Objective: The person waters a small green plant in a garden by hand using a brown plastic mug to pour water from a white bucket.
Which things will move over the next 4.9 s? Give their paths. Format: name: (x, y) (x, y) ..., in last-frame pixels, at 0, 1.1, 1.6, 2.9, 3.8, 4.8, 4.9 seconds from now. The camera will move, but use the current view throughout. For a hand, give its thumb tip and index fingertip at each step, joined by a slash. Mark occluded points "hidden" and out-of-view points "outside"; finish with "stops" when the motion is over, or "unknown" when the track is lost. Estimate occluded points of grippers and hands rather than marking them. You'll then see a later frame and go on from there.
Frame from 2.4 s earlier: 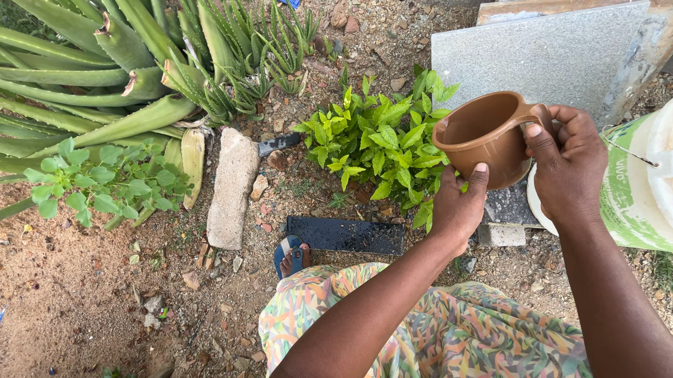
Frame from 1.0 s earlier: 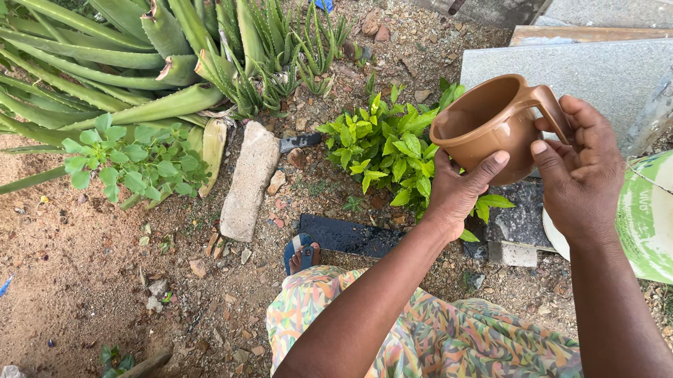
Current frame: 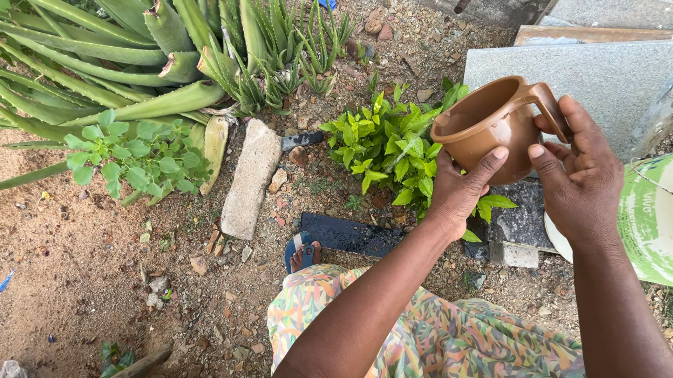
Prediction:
brown plastic mug: (489, 131) (493, 136) (501, 139) (514, 146) (525, 151) (530, 155) (534, 158)
left hand: (500, 155)/(463, 143) (505, 155)/(467, 145) (512, 160)/(474, 146) (526, 166)/(487, 149) (536, 170)/(508, 158) (542, 185)/(498, 155) (533, 189)/(493, 156)
right hand: (533, 149)/(565, 101) (537, 151)/(568, 105) (545, 154)/(577, 110) (557, 162)/(589, 119) (571, 167)/(603, 126) (587, 160)/(600, 149) (597, 158)/(600, 157)

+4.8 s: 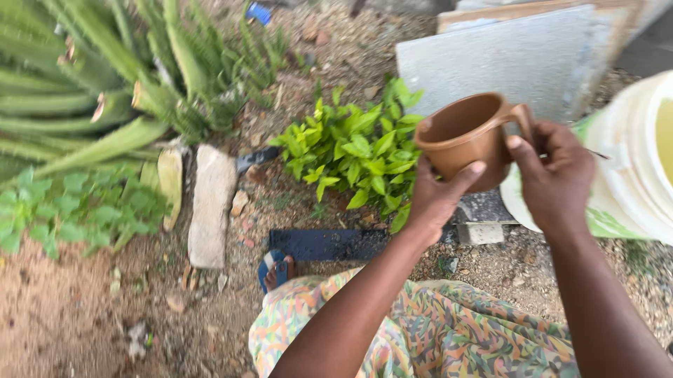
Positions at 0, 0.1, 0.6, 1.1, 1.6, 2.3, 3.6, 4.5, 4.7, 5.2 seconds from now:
brown plastic mug: (467, 142) (471, 143) outside (666, 181) (656, 172) outside (532, 117) (486, 132) stops
left hand: (479, 169)/(442, 145) (473, 174)/(437, 147) (457, 195)/(448, 185) (464, 206)/(455, 197) (470, 211)/(462, 202) (475, 215)/(465, 205) (481, 207)/(464, 190) (484, 200)/(448, 157) stops
right hand: (516, 138)/(526, 126) (525, 135)/(529, 133) outside outside outside outside (597, 119)/(602, 109) (538, 127)/(544, 117) stops

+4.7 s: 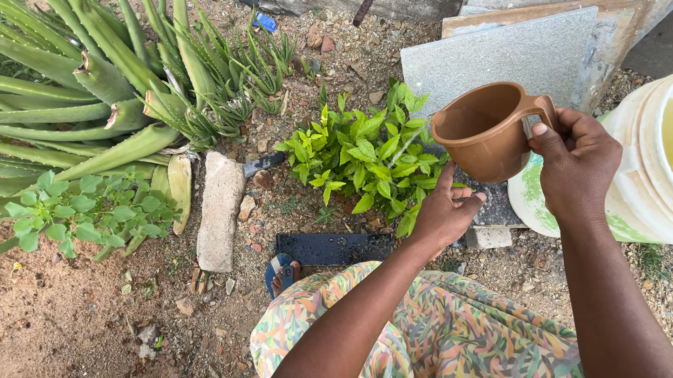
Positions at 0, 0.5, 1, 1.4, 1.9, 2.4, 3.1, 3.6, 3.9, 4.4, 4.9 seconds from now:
brown plastic mug: (485, 130) (486, 131) (485, 131) (485, 132) (492, 130) (516, 124) (538, 123) (537, 124) stops
left hand: (484, 199)/(448, 157) (485, 198)/(448, 157) (485, 199)/(449, 158) (484, 199)/(449, 159) (487, 200)/(465, 172) (490, 220)/(471, 204) (490, 231)/(473, 214) stops
right hand: (538, 124)/(544, 114) (537, 125)/(544, 114) (538, 125)/(545, 114) (535, 124)/(544, 114) (545, 124)/(551, 113) (574, 120)/(577, 111) (598, 112)/(605, 107) (596, 112)/(604, 107) stops

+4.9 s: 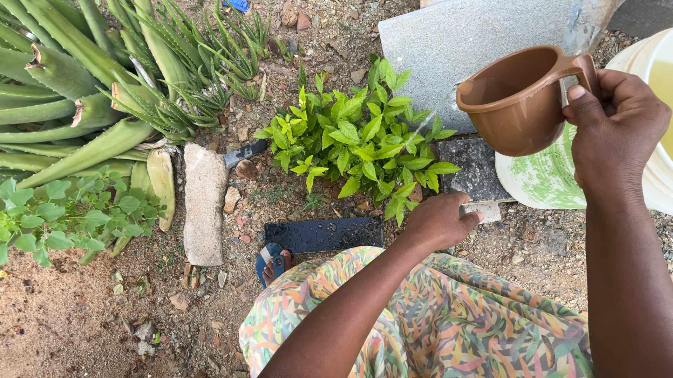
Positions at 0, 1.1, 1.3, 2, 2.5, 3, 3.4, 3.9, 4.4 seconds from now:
brown plastic mug: (515, 100) (512, 101) (511, 101) (513, 101) (511, 101) (505, 103) (500, 104) (498, 104) (494, 105)
right hand: (577, 86)/(584, 77) (572, 86)/(580, 79) (573, 85)/(580, 78) (573, 86)/(581, 76) (573, 86)/(580, 76) (565, 88)/(573, 78) (559, 90)/(567, 81) (555, 89)/(563, 80) (551, 92)/(559, 81)

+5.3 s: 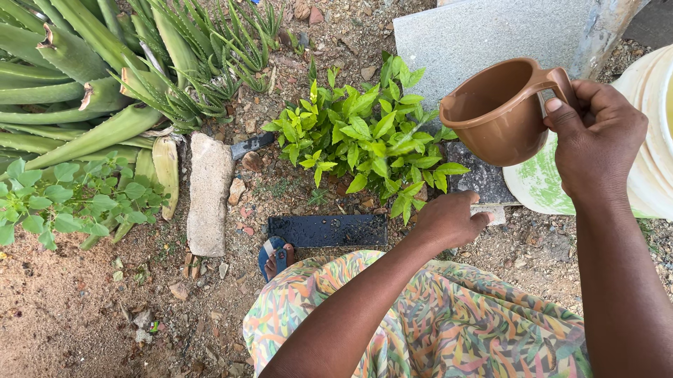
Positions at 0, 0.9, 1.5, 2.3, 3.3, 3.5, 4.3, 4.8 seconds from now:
brown plastic mug: (496, 111) (493, 111) (493, 111) (490, 113) (482, 117) (480, 117) (474, 118) (472, 118)
left hand: (489, 218)/(472, 198) (489, 217)/(472, 199) (490, 217)/(471, 198) (489, 219)/(471, 206) (489, 216)/(469, 190) (487, 212)/(460, 175) (482, 199)/(440, 154) (482, 198)/(438, 155)
right hand: (553, 103)/(558, 95) (550, 104)/(555, 94) (551, 103)/(555, 93) (546, 105)/(552, 94) (531, 105)/(539, 98) (532, 106)/(539, 95) (523, 107)/(530, 94) (520, 107)/(527, 95)

